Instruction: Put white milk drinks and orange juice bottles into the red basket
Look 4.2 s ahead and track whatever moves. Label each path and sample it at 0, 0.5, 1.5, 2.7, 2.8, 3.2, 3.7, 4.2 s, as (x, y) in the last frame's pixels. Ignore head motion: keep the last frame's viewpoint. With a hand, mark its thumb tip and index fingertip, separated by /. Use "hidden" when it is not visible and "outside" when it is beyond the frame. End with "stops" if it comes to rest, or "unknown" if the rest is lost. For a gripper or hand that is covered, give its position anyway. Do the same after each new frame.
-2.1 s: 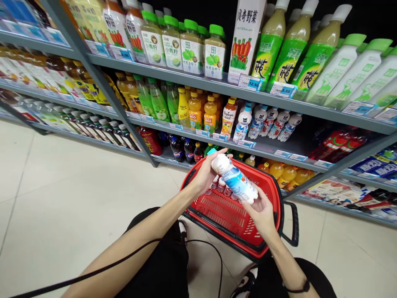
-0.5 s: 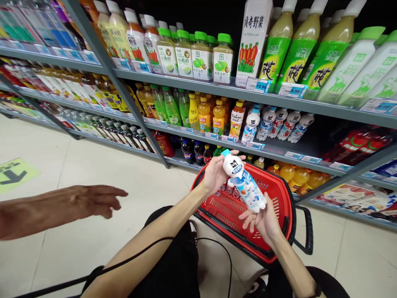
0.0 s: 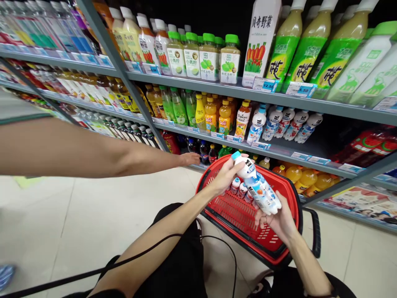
white milk drink bottle with blue cap: (257, 184) (296, 188) (283, 189) (232, 199) (233, 199) (229, 198) stops
left hand: (246, 163)/(249, 155) (243, 249)/(245, 228) (280, 200)/(276, 182) (235, 200)/(232, 195) (236, 201)/(234, 195) (265, 170)/(261, 169) (282, 121)/(280, 112) (292, 141)/(293, 131)
right hand: (273, 193)/(255, 207) (295, 209)/(284, 202) (273, 202)/(281, 193) (268, 219)/(270, 216) (268, 219)/(270, 216) (261, 220)/(264, 217) (260, 219)/(262, 215) (258, 216)/(259, 211)

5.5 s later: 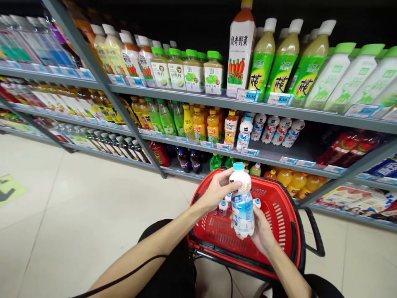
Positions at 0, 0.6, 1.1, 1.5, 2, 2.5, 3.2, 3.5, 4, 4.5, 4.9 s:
white milk drink bottle with blue cap: (242, 201) (232, 193) (232, 188) (234, 187) (230, 191) (232, 192) (234, 198) (230, 194) stops
left hand: (244, 184)/(247, 170) (227, 164)/(237, 163) (222, 160)/(233, 159) (212, 155)/(226, 156) (212, 156)/(224, 159) (214, 160)/(219, 164) (217, 164)/(219, 169) (213, 159)/(220, 165) (210, 159)/(218, 164) (210, 160)/(217, 168) (212, 163)/(211, 173)
right hand: (252, 204)/(234, 210) (244, 213)/(228, 206) (249, 217)/(235, 201) (246, 211)/(246, 192) (245, 220)/(248, 200) (244, 220)/(253, 196) (253, 205)/(237, 218) (250, 209)/(251, 192) (242, 216)/(261, 187) (240, 216)/(251, 200) (240, 215)/(246, 199)

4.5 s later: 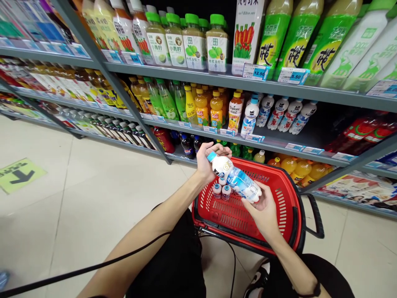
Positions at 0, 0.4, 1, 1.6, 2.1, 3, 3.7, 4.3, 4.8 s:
white milk drink bottle with blue cap: (236, 178) (234, 178) (231, 182) (231, 181) (235, 178) (241, 178) (240, 195) (235, 197) (234, 195)
left hand: (214, 143)/(221, 151) (216, 146)/(215, 156) (214, 144)/(215, 152) (212, 143)/(217, 150) (213, 143)/(221, 148) (221, 147)/(233, 151) (246, 194)/(239, 190) (238, 197)/(237, 191) (245, 179)/(244, 177)
right hand: (243, 199)/(254, 184) (243, 197)/(249, 183) (250, 198)/(243, 194) (240, 205)/(247, 191) (244, 201)/(253, 187) (256, 196)/(258, 184) (275, 196)/(275, 198) (273, 204)/(274, 205) (266, 203)/(267, 203)

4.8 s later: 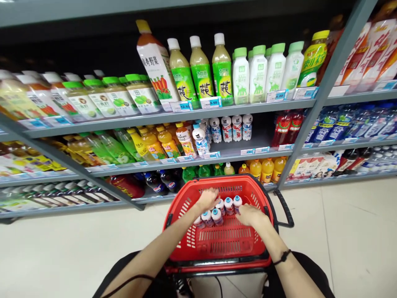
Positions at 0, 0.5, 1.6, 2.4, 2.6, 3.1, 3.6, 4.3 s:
white milk drink bottle with blue cap: (200, 141) (200, 141) (199, 196) (197, 209) (197, 209) (196, 207) (202, 203) (203, 203)
left hand: (218, 198)/(217, 196) (204, 139)/(192, 131) (177, 185)/(191, 172) (175, 202)/(187, 185) (177, 200)/(187, 185) (175, 191)/(186, 184) (177, 183)/(188, 181) (177, 181)/(187, 184)
right hand: (237, 217)/(240, 216) (232, 219)/(235, 216) (209, 206)/(198, 216) (198, 232)/(210, 211) (199, 231)/(210, 211) (195, 236)/(206, 214) (214, 207)/(202, 228) (214, 205)/(203, 220)

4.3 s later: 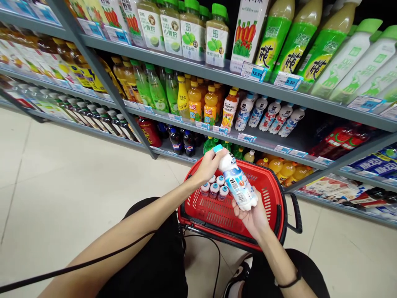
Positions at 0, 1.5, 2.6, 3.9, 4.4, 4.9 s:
white milk drink bottle with blue cap: (236, 178) (240, 176) (242, 178) (233, 184) (248, 201) (239, 196)
left hand: (228, 148)/(228, 155) (225, 145)/(229, 151) (225, 145)/(232, 148) (231, 172)/(224, 175) (244, 199)/(239, 197) (236, 197)/(234, 190)
right hand: (252, 185)/(234, 193) (259, 185)/(248, 183) (259, 186)/(239, 209) (239, 203)/(244, 188) (252, 210)/(254, 205) (255, 206)/(255, 203)

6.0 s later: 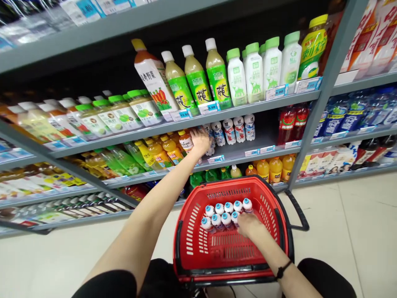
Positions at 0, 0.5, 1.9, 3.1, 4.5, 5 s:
white milk drink bottle with blue cap: (208, 142) (212, 149) (210, 207) (213, 204) (203, 208) (205, 208)
left hand: (212, 138)/(201, 128) (215, 152)/(216, 140) (180, 204)/(188, 177) (181, 199)/(187, 177) (179, 196)/(180, 188) (163, 190)/(182, 186)
right hand: (239, 230)/(240, 225) (238, 233)/(237, 230) (206, 230)/(219, 209) (222, 213)/(215, 229) (212, 218)/(209, 222) (216, 227)/(219, 208)

